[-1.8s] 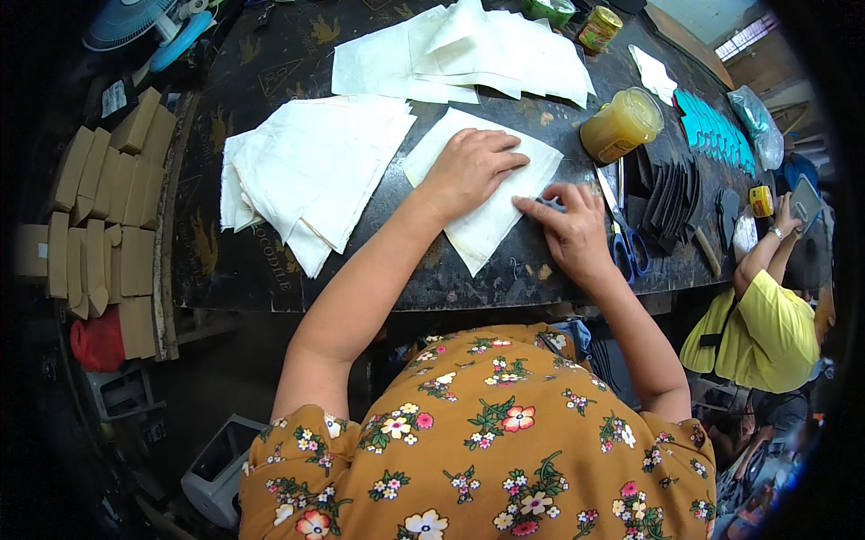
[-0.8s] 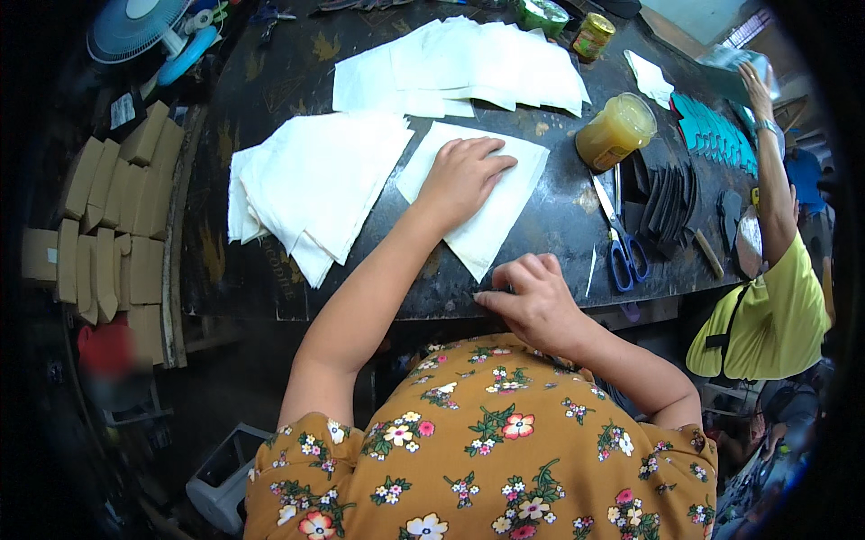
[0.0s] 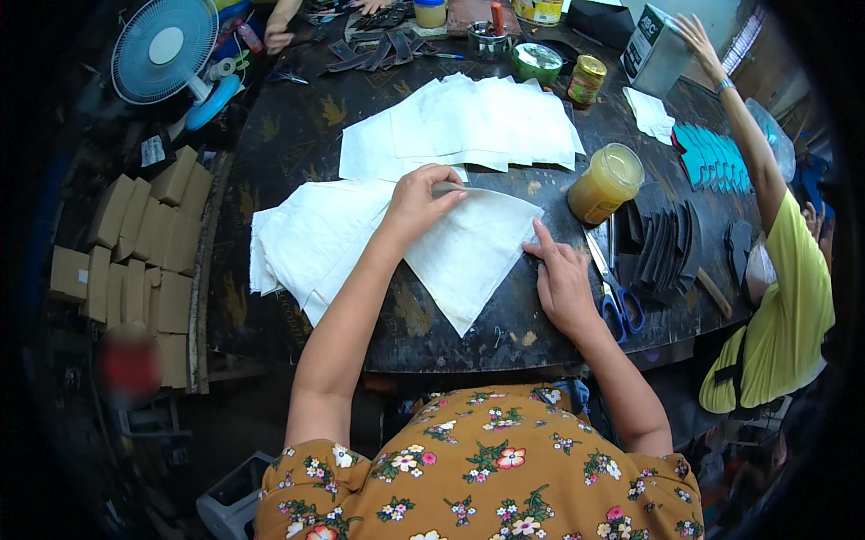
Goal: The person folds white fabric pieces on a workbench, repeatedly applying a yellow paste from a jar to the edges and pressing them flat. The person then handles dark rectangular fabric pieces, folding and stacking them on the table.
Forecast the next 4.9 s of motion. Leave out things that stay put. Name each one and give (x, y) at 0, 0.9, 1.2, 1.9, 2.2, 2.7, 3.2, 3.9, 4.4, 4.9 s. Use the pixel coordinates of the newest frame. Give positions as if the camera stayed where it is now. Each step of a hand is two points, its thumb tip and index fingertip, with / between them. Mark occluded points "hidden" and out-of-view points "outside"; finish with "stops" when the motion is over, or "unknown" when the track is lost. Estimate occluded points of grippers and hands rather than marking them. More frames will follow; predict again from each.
white fabric piece: (470, 250) (466, 243) (467, 247) (471, 243) (467, 152) (426, 125) stops
white fabric piece: hidden hidden hidden hidden (479, 231) (465, 235) (475, 250) (482, 253) (476, 252) (474, 250)
left hand: (463, 196)/(457, 187) (441, 197)/(435, 190) (435, 198)/(435, 193) (445, 186)/(443, 177) (435, 91)/(435, 84) (442, 166)/(440, 139) (489, 249)/(492, 223) (471, 226)/(481, 207) (511, 222)/(525, 205) (508, 221)/(528, 204)
right hand: (546, 270)/(537, 221) (547, 270)/(537, 221) (547, 271)/(537, 221) (547, 270)/(537, 221) (547, 270)/(537, 221) (546, 272)/(538, 221) (611, 221)/(627, 185) (638, 184)/(650, 171) (552, 234)/(539, 212) (498, 353)/(477, 333)

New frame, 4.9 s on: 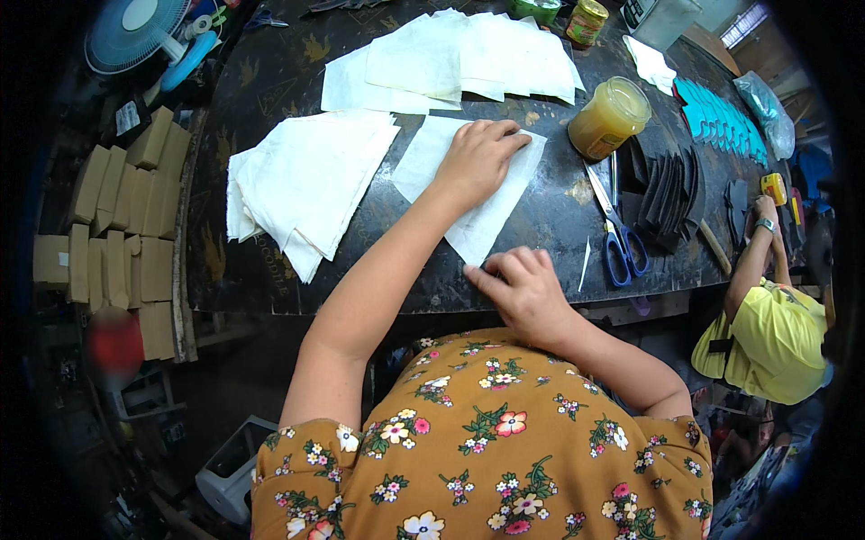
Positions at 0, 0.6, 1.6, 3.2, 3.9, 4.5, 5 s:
white fabric piece: (469, 181) (469, 185) (474, 182) (387, 70) stops
white fabric piece: (318, 173) (318, 173) (318, 173) (313, 180) (323, 169) (465, 195) (465, 194)
left hand: (504, 154)/(525, 137) (507, 154)/(520, 135) (449, 141)/(434, 117) (316, 185)/(322, 170) (350, 185)/(347, 161) (503, 204)/(504, 179) (505, 183)/(523, 167)
right hand: (496, 293)/(473, 271) (559, 195)/(540, 159) (552, 198)/(529, 175) (513, 273)/(502, 197) (618, 152)/(639, 114) (645, 118)/(663, 116) (555, 190)/(542, 169)

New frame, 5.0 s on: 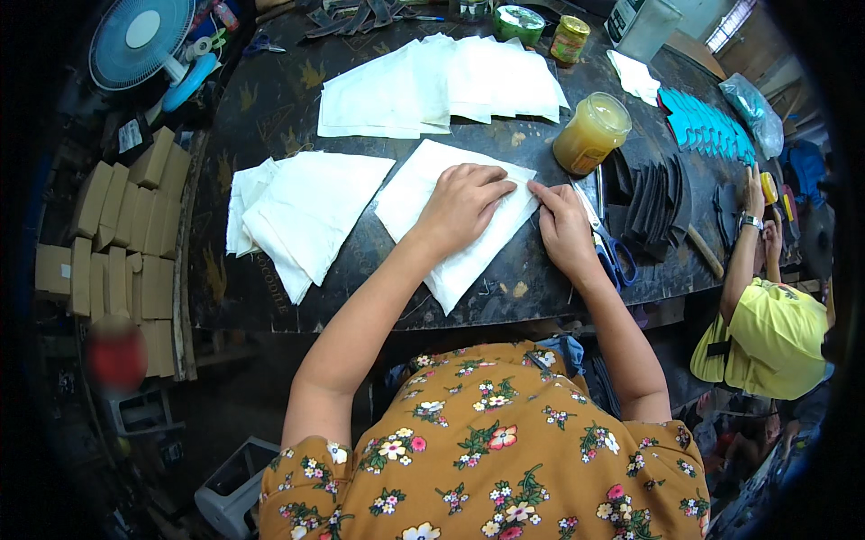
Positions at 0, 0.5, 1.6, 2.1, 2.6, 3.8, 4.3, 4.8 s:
white fabric piece: (456, 213) (459, 213) (458, 212) (456, 215) (459, 218) (401, 82) (373, 107) (370, 102)
left hand: (494, 202)/(511, 185) (497, 200)/(510, 186) (488, 194)/(500, 176) (487, 193)/(500, 174) (454, 180)/(450, 153) (351, 49)/(342, 49) (366, 93)/(355, 66) (442, 196)/(419, 162)
right hand: (543, 206)/(530, 187) (517, 257)/(495, 233) (509, 285)/(483, 262) (541, 208)/(526, 184) (542, 213)/(531, 194) (542, 207)/(550, 170) (542, 205)/(549, 170) (535, 203)/(542, 169)

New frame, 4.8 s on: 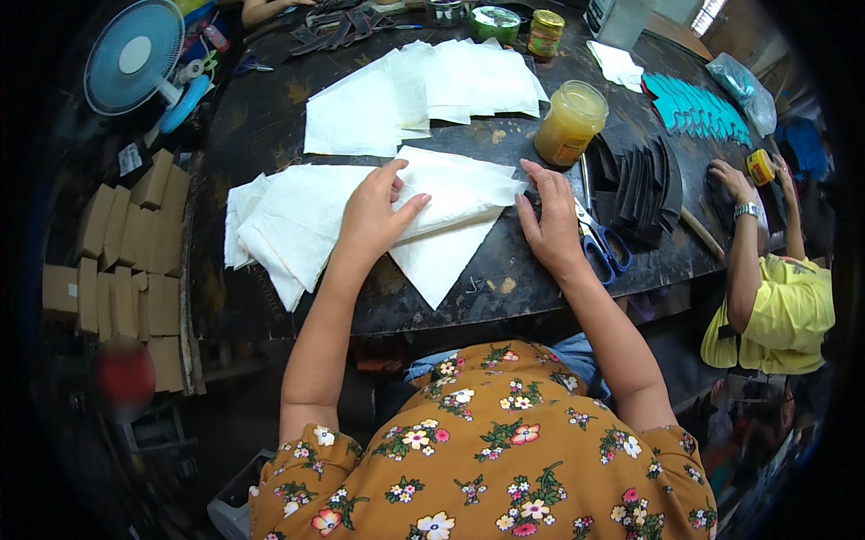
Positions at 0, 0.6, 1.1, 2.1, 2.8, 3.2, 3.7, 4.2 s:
white fabric piece: (453, 193) (453, 189) (439, 194) (465, 181) (458, 231) (460, 229) (461, 219) (461, 220)
left hand: (426, 199)/(403, 167) (423, 203)/(406, 173) (403, 312)/(414, 308) (439, 182)/(430, 173) (465, 187)/(474, 165) (487, 197)/(506, 188) (494, 187)/(511, 179) (495, 185)/(508, 178)
right hand: (520, 199)/(524, 164) (520, 204)/(520, 169) (523, 206)/(524, 170) (581, 140)/(595, 105) (555, 216)/(538, 201) (536, 230)/(520, 208) (492, 324)/(455, 304) (480, 350)/(441, 319)

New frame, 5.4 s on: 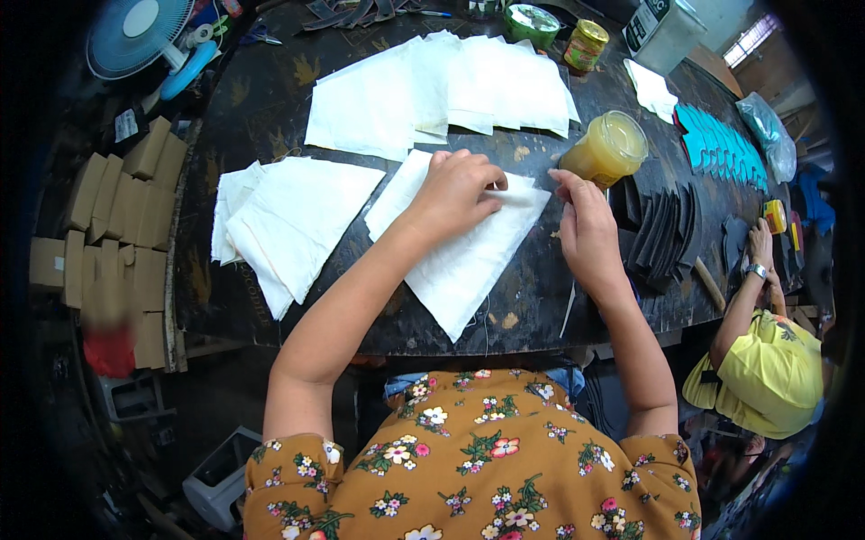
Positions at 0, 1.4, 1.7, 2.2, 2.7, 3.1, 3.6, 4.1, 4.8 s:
white fabric piece: (466, 243) (346, 119) stops
white fabric piece: (460, 250) (460, 250) (453, 239) (452, 239) (452, 239) (453, 239) (455, 240) (456, 240) (488, 202)
left hand: (494, 206)/(498, 192) (394, 125)/(396, 91) (487, 201)/(501, 190) (497, 206)/(517, 195) (499, 202)/(520, 193) (499, 201)/(520, 192) (494, 204)/(509, 177) (492, 195)/(496, 189) (486, 125)/(498, 110)
right hand: (567, 213)/(555, 172) (606, 170)/(623, 131) (637, 164)/(656, 148) (543, 244)/(525, 217) (483, 341)/(459, 302) (495, 317)/(466, 287) (536, 259)/(509, 228) (572, 211)/(561, 166) (539, 236)/(555, 165)

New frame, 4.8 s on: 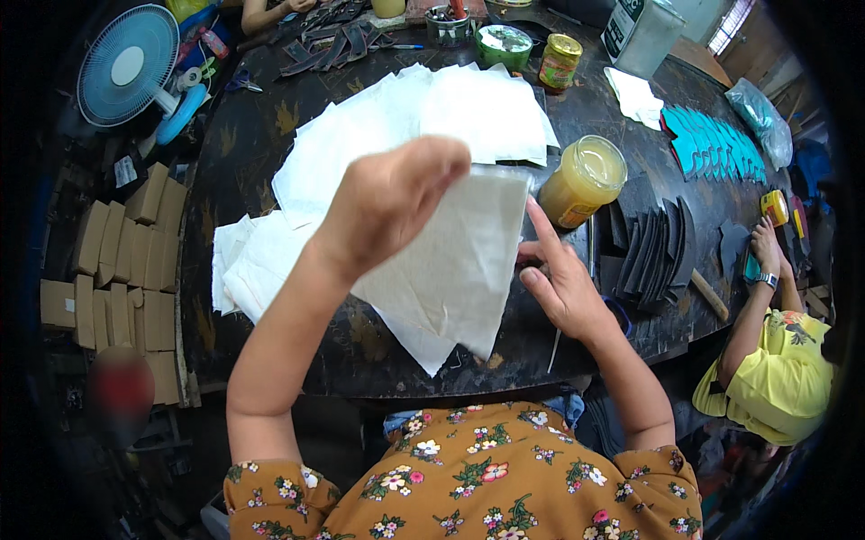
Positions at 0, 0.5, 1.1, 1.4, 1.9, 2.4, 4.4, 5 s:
white fabric piece: (453, 256) (484, 119) (473, 122) (473, 122) (473, 122) (473, 122) hidden hidden
white fabric piece: (422, 344) (422, 344) (425, 293) (417, 299) (410, 300) (411, 299) (430, 184) (445, 127)
left hand: (447, 175)/(455, 161) (462, 74)/(463, 40) (486, 246)/(498, 237) (486, 242)/(501, 230) (490, 241)/(506, 231) (488, 240)/(504, 226) (440, 95)/(444, 90) (452, 157)/(461, 138)
right hand: (519, 274)/(532, 200) (597, 224)/(623, 170) (585, 267)/(589, 252) (531, 262)/(515, 238) (475, 379)/(443, 354) (475, 406)/(436, 389) (522, 249)/(525, 195) (594, 191)/(612, 156)

